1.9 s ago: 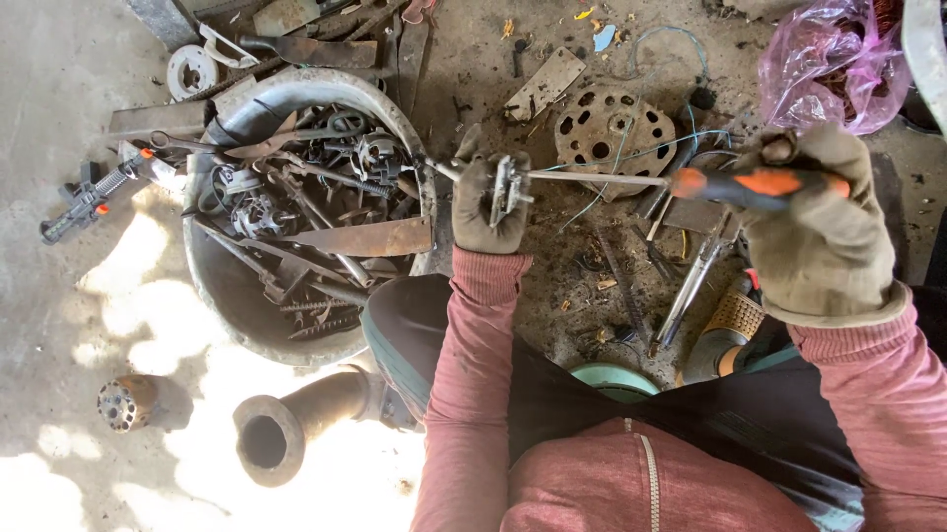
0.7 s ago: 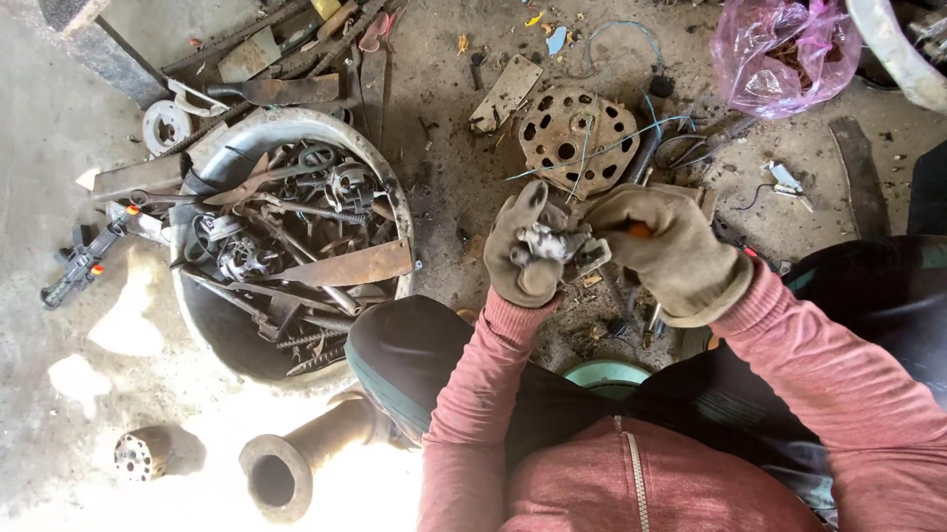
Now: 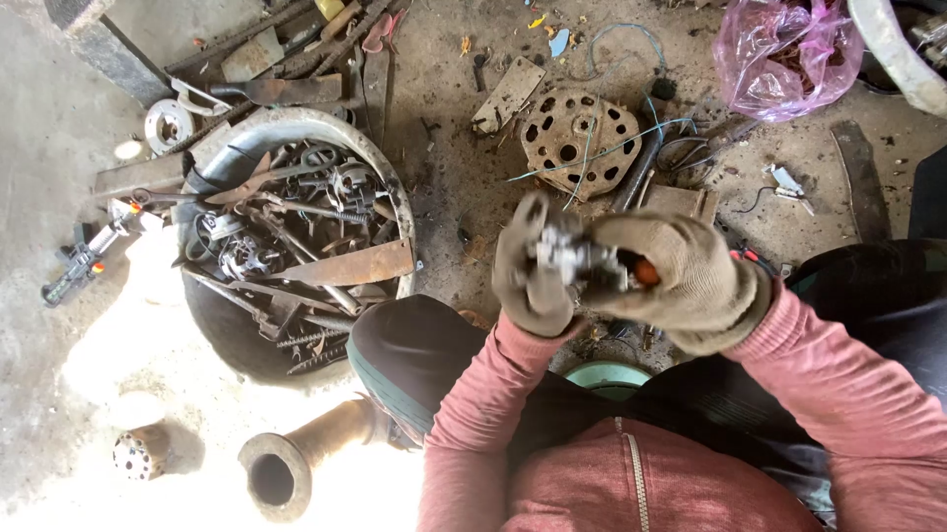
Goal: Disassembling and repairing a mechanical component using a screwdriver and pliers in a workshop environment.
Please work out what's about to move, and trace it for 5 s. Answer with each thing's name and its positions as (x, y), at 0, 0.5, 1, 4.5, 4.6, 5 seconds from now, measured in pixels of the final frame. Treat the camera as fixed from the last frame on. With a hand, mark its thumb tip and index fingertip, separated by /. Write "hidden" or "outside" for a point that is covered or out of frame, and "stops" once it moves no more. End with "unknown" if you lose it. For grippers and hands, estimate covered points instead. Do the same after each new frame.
orange and black screwdriver: (644, 272) (682, 243) (754, 190) hidden (685, 199) (678, 210)
cast metal valve body: (559, 253) (537, 225) (516, 218) (449, 218) (441, 220) (440, 222)
small metal bracket plate: (604, 272) (550, 237) (537, 228) (484, 223) (482, 224) (478, 228)
left hand: (569, 289)/(542, 224) (540, 195)/(553, 165) (507, 194)/(525, 166) (476, 210)/(469, 188) (474, 216)/(465, 195) (473, 233)/(463, 199)
right hand: (591, 288)/(600, 233) (684, 249)/(649, 179) (946, 191)/(937, 122) unknown

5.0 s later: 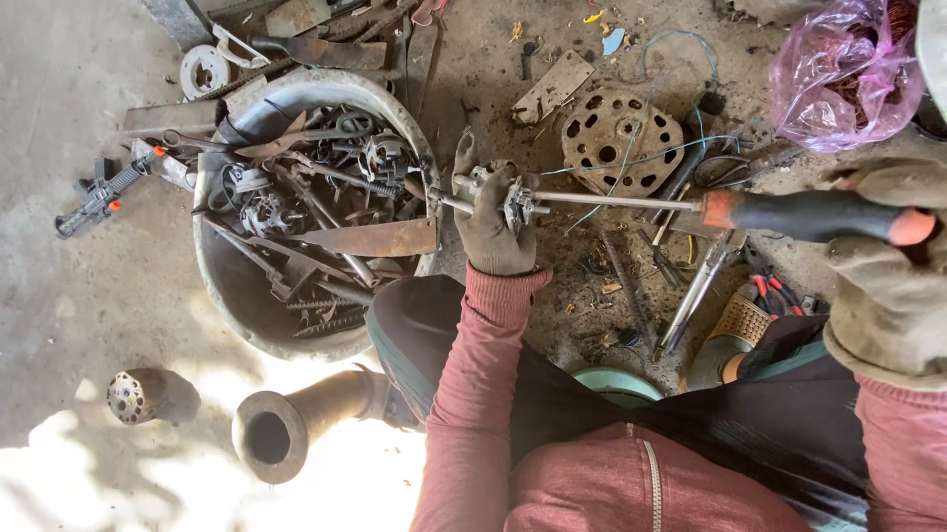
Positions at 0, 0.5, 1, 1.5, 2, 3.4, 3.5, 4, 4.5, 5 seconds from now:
orange and black screwdriver: (731, 210) (690, 216) (703, 206) (689, 203) (685, 205) (706, 201) (698, 205) (701, 202) stops
cast metal valve body: (479, 192) (456, 185) (466, 185) (463, 183) (458, 183) (472, 180) stops
small metal bracket plate: (516, 204) (493, 201) (503, 201) (495, 199) (495, 197) (508, 196) stops
left hand: (509, 208)/(508, 171) (505, 191)/(492, 166) (481, 180)/(488, 171) (472, 172)/(482, 167) (478, 177)/(478, 163) (475, 167)/(491, 162) (473, 167)/(490, 164) (480, 165)/(495, 155) (491, 178)/(477, 135) (469, 167)/(458, 116)
right hand: (831, 216)/(812, 198) (772, 242)/(785, 215) (820, 241)/(827, 190) (805, 214)/(779, 184) (808, 218)/(795, 209) (793, 221)/(822, 176) (803, 222)/(822, 175) (791, 228)/(794, 188) (816, 204)/(817, 170) (787, 215)/(795, 196)

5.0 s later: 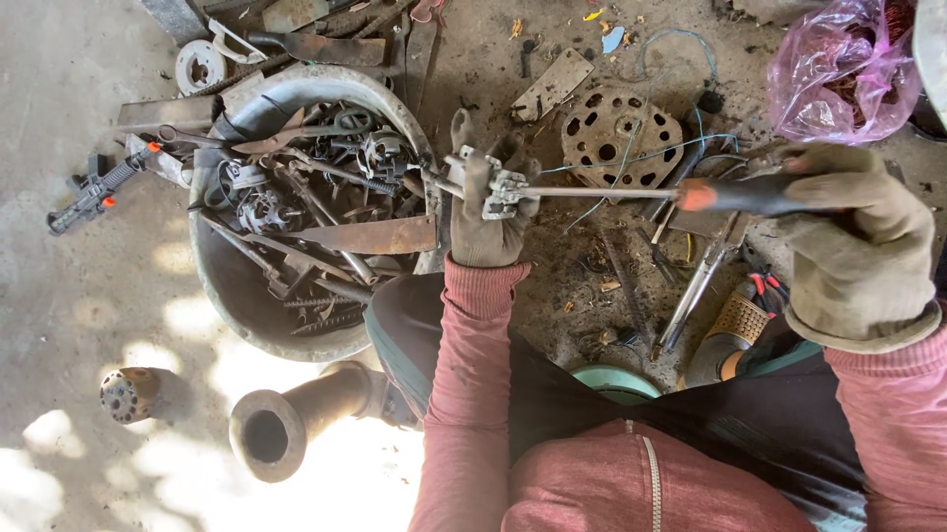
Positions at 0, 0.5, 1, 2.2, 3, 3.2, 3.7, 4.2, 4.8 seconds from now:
orange and black screwdriver: (701, 195) (710, 192) (705, 203) (678, 215) (699, 208) (716, 207) (693, 259) (745, 248) (751, 320)
cast metal valve body: (469, 176) (473, 177) (469, 174) (450, 177) (461, 175) (479, 174) (582, 206) (605, 213) (615, 214)
small metal bracket plate: (505, 195) (512, 198) (509, 197) (490, 195) (506, 196) (517, 203) (631, 228) (695, 236) (721, 227)
left hand: (470, 165)/(459, 113) (492, 177)/(500, 133) (489, 183)/(495, 148) (468, 183)/(470, 147) (484, 184)/(487, 154) (502, 183)/(500, 136) (615, 215)/(614, 204) (572, 178)/(617, 184) (580, 178)/(643, 192)
right hand: (790, 215)/(799, 196) (822, 200)/(847, 167) (813, 217)/(830, 185) (758, 237)/(777, 195) (787, 243)/(815, 196) (821, 231)/(868, 190) (644, 286)/(688, 192) (685, 279)/(699, 214) (769, 253)/(726, 205)

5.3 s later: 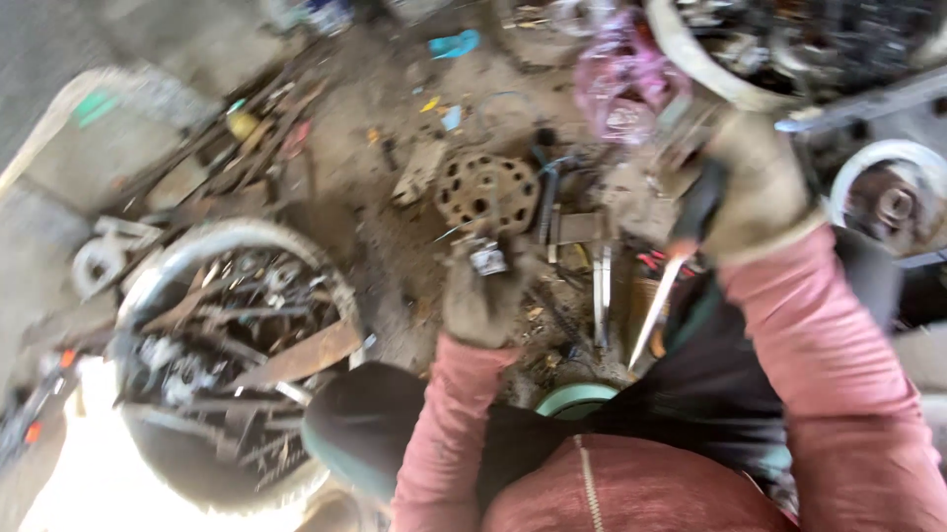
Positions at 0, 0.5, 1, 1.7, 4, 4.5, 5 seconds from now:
orange and black screwdriver: (681, 251) (946, 296) (868, 323) (684, 303) hidden (676, 331) (606, 268)
cast metal valve body: (485, 259) (482, 250) (498, 273) (513, 285) (474, 289) (464, 284) (482, 282)
small metal bracket plate: (681, 136) outside outside (617, 259) hidden hidden hidden
left hand: (459, 250)/(491, 237) (470, 241)/(486, 233) (495, 262)/(514, 246) (549, 302)/(539, 249) (467, 271)/(476, 257) (450, 272)/(459, 257) (501, 283)/(499, 257)
right hand: (710, 135)/(675, 125) outside outside (662, 259)/(628, 237) (709, 175)/(714, 187) (641, 356)/(640, 353) (586, 291)/(587, 296)

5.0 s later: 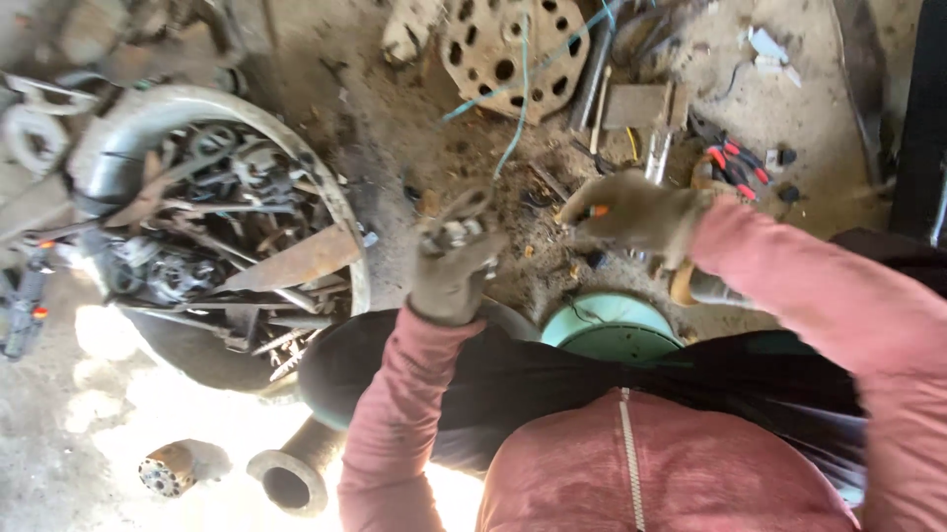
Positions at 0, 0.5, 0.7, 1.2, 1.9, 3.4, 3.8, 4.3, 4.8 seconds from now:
orange and black screwdriver: (607, 213) (690, 274) (690, 317) (668, 358) (662, 359) hidden hidden (826, 448) (837, 355)
cast metal valve body: (460, 236) (502, 282) (511, 314) (504, 341) (514, 344) (390, 182) (385, 198) (397, 246) (401, 266)
small metal valve stem: hidden (590, 292) (595, 325) (592, 360) (590, 364) hidden hidden hidden hidden
left hand: (484, 239)/(481, 205) (561, 289)/(546, 258) (570, 333)/(554, 271) (559, 357)/(534, 313) (574, 356)/(547, 308) (543, 159)/(557, 148) (513, 169)/(531, 152) (372, 231)/(390, 200) (385, 276)/(389, 259)
right hand: (580, 238)/(580, 244) (619, 314)/(612, 287) (624, 347)/(622, 320) (615, 385)/(605, 355) (610, 397)/(600, 355) (940, 441)/(939, 421) (926, 443)/(914, 424) (834, 361)/(825, 330) (814, 264)/(806, 237)

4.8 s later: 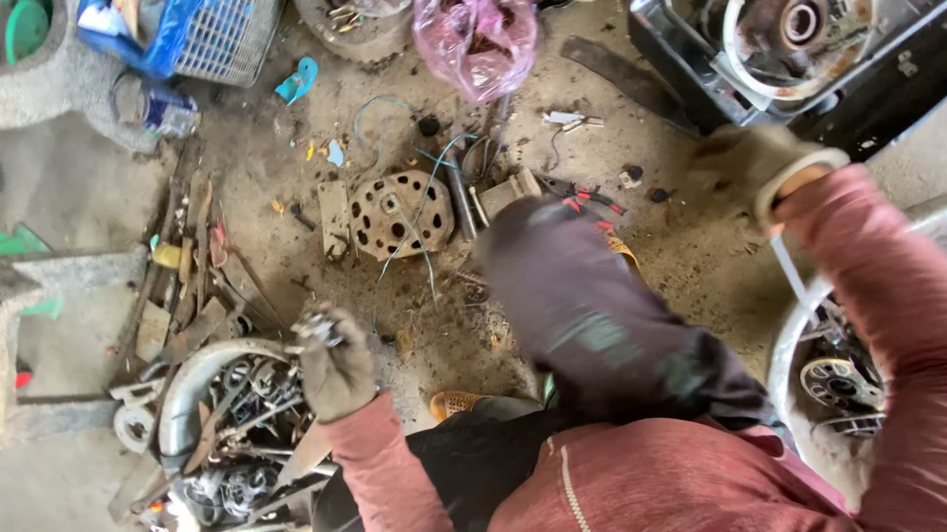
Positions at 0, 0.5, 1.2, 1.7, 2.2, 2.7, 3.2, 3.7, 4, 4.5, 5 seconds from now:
orange and black screwdriver: (777, 244) (760, 76) (464, 252) (446, 351) (495, 306) (483, 324) (490, 295) (489, 293) (463, 289) (374, 339) (403, 248)
cast metal valve body: (317, 331) (399, 303) (363, 326) (271, 412) (277, 404) (284, 386) (280, 414) (309, 422) (342, 390) (454, 365) (426, 343)
left hand: (306, 343)/(305, 329) (366, 284)/(384, 266) (323, 328)/(347, 292) (232, 425)/(224, 393) (222, 451)/(229, 374) (244, 410)/(243, 355) (229, 457)/(237, 390) (255, 478)/(282, 381) (274, 431)/(309, 356) (374, 356)/(450, 277) (457, 377)/(400, 324)
right hand: (702, 178)/(690, 160) (704, 150)/(693, 141) (495, 220)/(481, 196) (482, 380)/(470, 351) (539, 331)/(499, 298) (533, 350)/(498, 316) (539, 323)/(499, 285) (539, 317)/(501, 277) (513, 325)/(478, 289) (439, 382)/(388, 343) (444, 311)/(427, 263)

